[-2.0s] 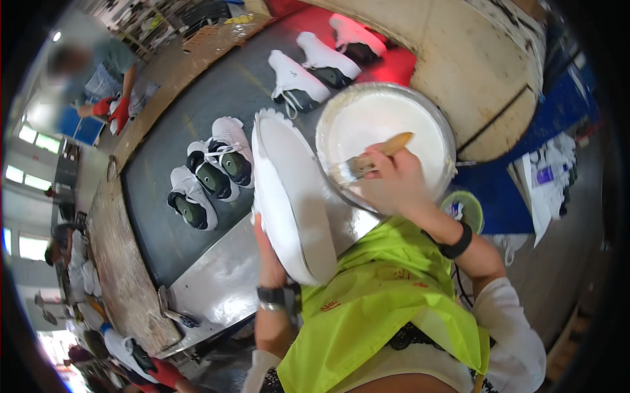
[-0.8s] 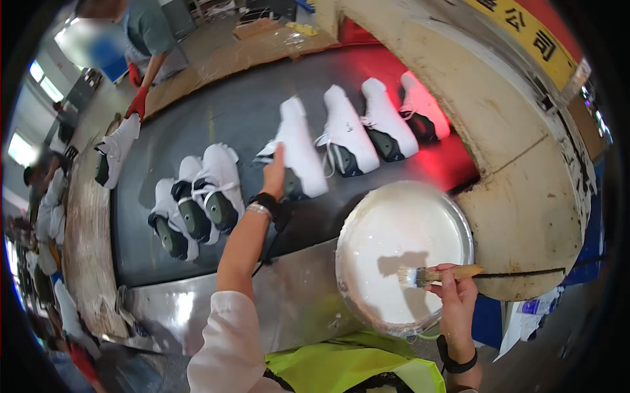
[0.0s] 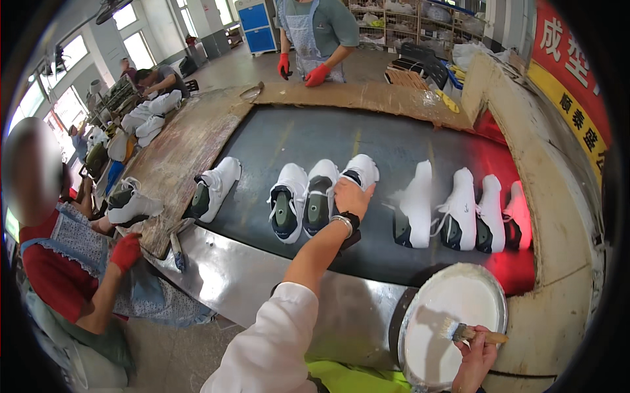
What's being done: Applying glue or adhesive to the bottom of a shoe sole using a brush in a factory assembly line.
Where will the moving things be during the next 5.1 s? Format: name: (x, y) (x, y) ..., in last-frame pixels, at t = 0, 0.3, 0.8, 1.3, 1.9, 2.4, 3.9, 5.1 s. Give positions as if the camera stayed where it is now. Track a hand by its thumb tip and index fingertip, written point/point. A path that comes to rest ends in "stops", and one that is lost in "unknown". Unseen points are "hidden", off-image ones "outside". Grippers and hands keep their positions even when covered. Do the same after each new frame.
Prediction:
wooden-handled glue brush: (474, 334) (475, 335) (481, 338) (489, 315) (497, 303) (494, 314) (480, 338) (492, 330)
white and green sneaker: (358, 182) (362, 184) (369, 296) (395, 323) (415, 338) (415, 335) (403, 339) (426, 218)
left hand: (369, 187)/(343, 182) (368, 187)/(342, 177) (346, 298)/(365, 300) (367, 321)/(378, 328) (392, 330)/(400, 337) (390, 322)/(399, 328) (376, 335)/(385, 333) (412, 204)/(412, 212)
right hand: (481, 333)/(483, 324) (483, 336)/(479, 328) (486, 336)/(481, 336) (489, 316)/(489, 315) (501, 301)/(492, 300) (498, 315)/(492, 313) (476, 342)/(475, 333) (497, 329)/(493, 323)

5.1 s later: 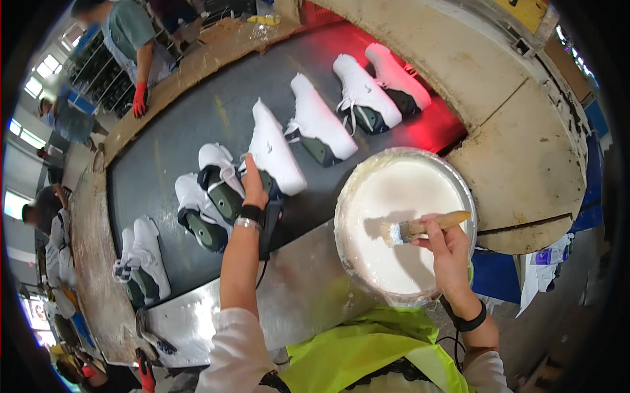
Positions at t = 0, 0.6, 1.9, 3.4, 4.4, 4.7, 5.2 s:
wooden-handled glue brush: (425, 226) (420, 260) (405, 219) (354, 241) (333, 269) (309, 298) (338, 270)
white and green sneaker: (220, 182) (222, 178) (225, 268) (298, 296) (283, 313) (286, 308) (243, 266)
left hand: (248, 153)/(262, 155) (257, 205)/(230, 181) (204, 313)/(217, 278) (262, 315)/(292, 300) (169, 379)/(193, 360) (244, 328)/(268, 310) (213, 283)/(239, 265)
right hand: (430, 222)/(421, 217) (432, 253)/(419, 247) (408, 218)/(408, 217) (353, 247)/(346, 236) (331, 280)/(326, 265) (313, 310)/(312, 300) (343, 269)/(337, 264)

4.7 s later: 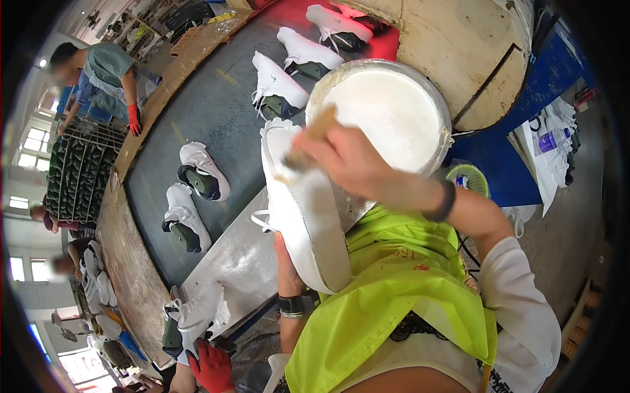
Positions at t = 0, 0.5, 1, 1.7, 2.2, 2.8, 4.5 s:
wooden-handled glue brush: (306, 143) (332, 139) (354, 107) (372, 110) (361, 105) (379, 112) (301, 149)
white and green sneaker: (305, 206) (259, 174) (249, 111) (253, 102) stops
white and green sneaker: (204, 171) (204, 171) (204, 171) (201, 163) (201, 169) (252, 226) (314, 204)
left hand: (272, 240)/(293, 224) (238, 202)/(258, 186) (233, 115)/(250, 128) (205, 150)/(182, 174) (190, 168)/(192, 181) (273, 238)/(287, 230) (284, 219)/(309, 202)
right hand: (310, 147)/(312, 153) (333, 132)/(331, 138) (358, 100)/(352, 103) (378, 98)/(371, 103) (367, 91)/(361, 95) (373, 110)/(376, 110) (298, 138)/(303, 146)

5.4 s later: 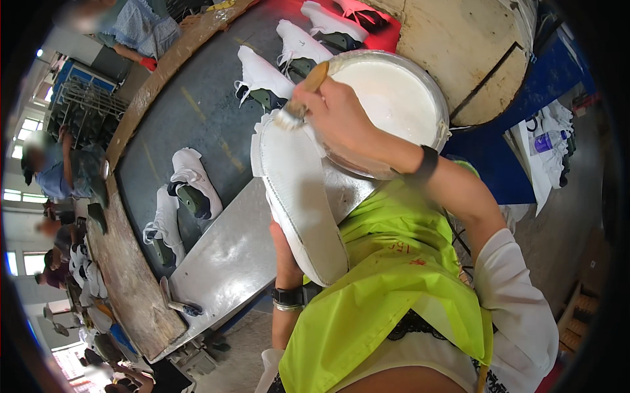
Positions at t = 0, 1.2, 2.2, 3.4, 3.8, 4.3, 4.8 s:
wooden-handled glue brush: (301, 97) (310, 110) (362, 103) (398, 110) (395, 84) (429, 85) (385, 98)
white and green sneaker: (298, 199) (309, 188) (239, 100) (272, 71) stops
white and green sneaker: (195, 183) (195, 183) (195, 183) (195, 183) (219, 159) (214, 163) (292, 203)
left hand: (280, 213)/(296, 197) (286, 193)/(301, 181) (217, 108)/(229, 115) (222, 162)/(189, 174) (217, 158)/(215, 172) (202, 186)/(196, 158) (289, 230)/(306, 220)
right hand: (304, 105)/(302, 106) (313, 109)/(311, 113) (363, 94)/(356, 99) (401, 106)/(391, 108) (403, 75)/(395, 80) (428, 79)/(420, 83) (383, 100)/(387, 101)

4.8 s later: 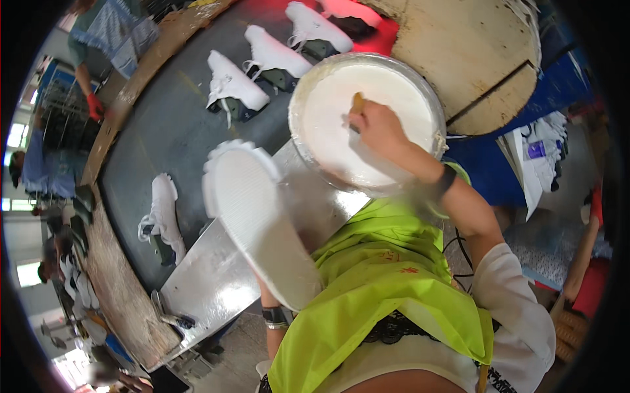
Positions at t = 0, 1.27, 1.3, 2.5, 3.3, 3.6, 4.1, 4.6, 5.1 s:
wooden-handled glue brush: (356, 113) (313, 120) (313, 121) (325, 183) (291, 143) (312, 160) (328, 136) (354, 158) (346, 135)
white and green sneaker: (261, 224) (292, 222) (292, 223) (273, 247) (256, 255) (190, 176) (206, 105) stops
white and green sneaker: (164, 218) (164, 218) (164, 218) (164, 218) (164, 218) (164, 218) (164, 218) (167, 202) (159, 171)
left hand: (256, 257)/(275, 242) (264, 231)/(289, 218) (264, 230)/(288, 216) (248, 243)/(269, 227) (238, 255)/(256, 235) (186, 185)/(208, 170) (193, 113)/(211, 125) (174, 208)/(144, 211) (167, 169)/(152, 182)
right hand: (353, 116)/(359, 116) (320, 131)/(322, 132) (314, 131)/(317, 132) (324, 179)/(322, 179) (282, 142)/(294, 148) (310, 160)/(309, 156) (333, 127)/(325, 129) (362, 147)/(350, 144) (350, 127)/(337, 127)

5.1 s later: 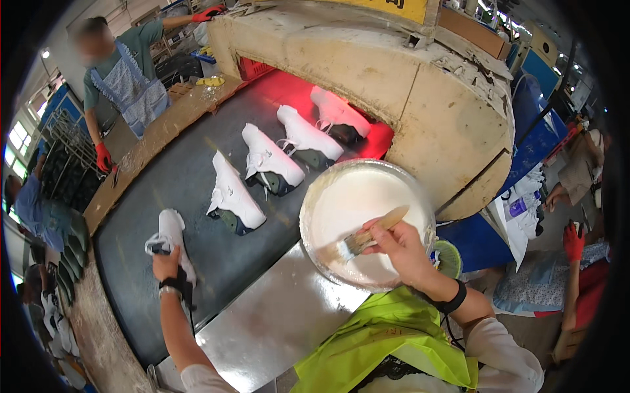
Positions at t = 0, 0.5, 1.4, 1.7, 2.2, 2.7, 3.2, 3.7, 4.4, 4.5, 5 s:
wooden-handled glue brush: (372, 233) (358, 215) (304, 241) (335, 237) (326, 277) (316, 245) (286, 216) (322, 266) (359, 199) (353, 201) (372, 233)
white and green sneaker: (172, 248) (220, 312) (304, 317) (298, 321) (294, 325) (304, 335) (298, 341) (280, 351) (207, 206) (208, 211) (199, 241)
left hand: (179, 247)/(161, 255) (206, 348)/(211, 320) (267, 331)/(297, 316) (266, 334)/(283, 314) (255, 336)/(274, 317) (263, 341)/(279, 324) (256, 347)/(274, 329) (254, 351)/(259, 329) (203, 200)/(207, 213) (209, 205)/(208, 217) (210, 376)/(199, 369)
right hand: (376, 227)/(363, 226) (356, 215)/(358, 212) (303, 240)/(298, 245) (333, 234)/(333, 239) (321, 280)/(316, 276) (309, 250)/(312, 245) (284, 209)/(288, 215) (314, 270)/(310, 265) (364, 191)/(356, 191) (360, 191)/(352, 192) (385, 223)/(369, 221)

